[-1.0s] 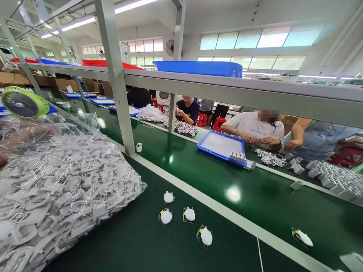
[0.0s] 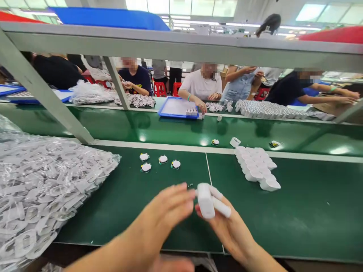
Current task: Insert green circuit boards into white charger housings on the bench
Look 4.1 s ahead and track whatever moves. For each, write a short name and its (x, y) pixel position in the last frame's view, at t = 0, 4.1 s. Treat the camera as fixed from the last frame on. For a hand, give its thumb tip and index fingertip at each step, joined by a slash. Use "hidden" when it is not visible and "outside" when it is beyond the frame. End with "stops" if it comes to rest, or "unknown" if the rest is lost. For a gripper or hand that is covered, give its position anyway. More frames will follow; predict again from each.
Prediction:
white charger housing: (205, 201) (169, 135)
left hand: outside/(200, 211) (188, 161)/(187, 136)

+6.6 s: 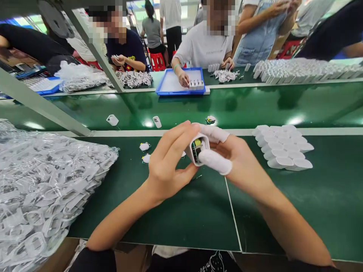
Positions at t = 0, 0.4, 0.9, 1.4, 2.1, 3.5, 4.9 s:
white charger housing: (199, 149) (180, 153) (139, 132) (134, 155) (171, 168) (186, 179) (63, 145)
green circuit board: (198, 150) (180, 154) (140, 134) (134, 158) (171, 170) (185, 180) (64, 148)
black tweezers: (196, 178) (189, 182) (180, 187) (214, 148) (203, 162) (207, 170) (195, 189)
left hand: (197, 150)/(206, 129) (207, 149)/(173, 145) (169, 133)/(147, 122) (165, 144)/(136, 140) (180, 159)/(176, 157) (190, 170)/(194, 167) (95, 141)/(27, 108)
right hand: (194, 152)/(189, 132) (184, 173)/(184, 150) (183, 177)/(183, 175) (205, 148)/(198, 150) (237, 179)/(227, 167) (242, 183)/(230, 176) (142, 129)/(141, 129)

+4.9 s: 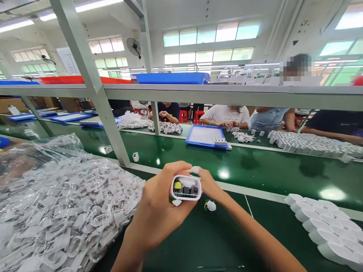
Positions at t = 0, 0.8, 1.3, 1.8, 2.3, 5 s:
white charger housing: (186, 187) (266, 263) (254, 256) (254, 252) (254, 249) (202, 177)
green circuit board: (186, 189) (278, 269) (270, 261) (269, 257) (269, 254) hidden
left hand: (191, 186)/(190, 168) (261, 254)/(284, 224) (253, 227)/(286, 228) (251, 227)/(301, 236) (258, 246)/(279, 208) unknown
right hand: (188, 174)/(185, 174) (277, 243)/(291, 265) (280, 244)/(277, 251) (270, 237)/(277, 249) (276, 243)/(277, 253) unknown

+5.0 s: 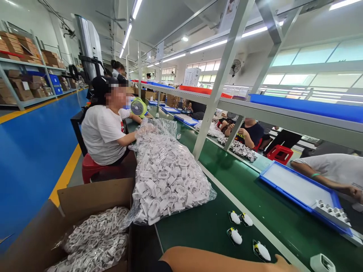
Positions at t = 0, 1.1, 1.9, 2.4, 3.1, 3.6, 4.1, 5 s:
white charger housing: hidden hidden (339, 242) outside hidden hidden hidden outside

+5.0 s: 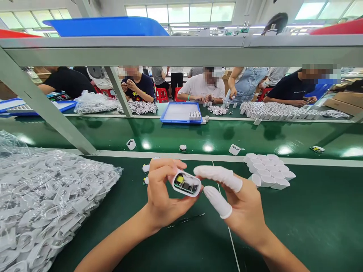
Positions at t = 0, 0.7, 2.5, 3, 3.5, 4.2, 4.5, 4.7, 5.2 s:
white charger housing: (187, 184) (195, 188) hidden hidden (172, 167) (181, 193) (181, 192) (181, 192) (182, 195)
green circuit board: (186, 184) (198, 188) hidden hidden (167, 168) (184, 194) (185, 193) (184, 193) (185, 196)
black tweezers: (186, 220) (186, 220) hidden hidden (232, 171) (219, 190) (216, 190) stops
left hand: (197, 182)/(184, 170) (191, 187)/(197, 180) unknown
right hand: (205, 185)/(199, 173) (208, 182)/(201, 187) unknown

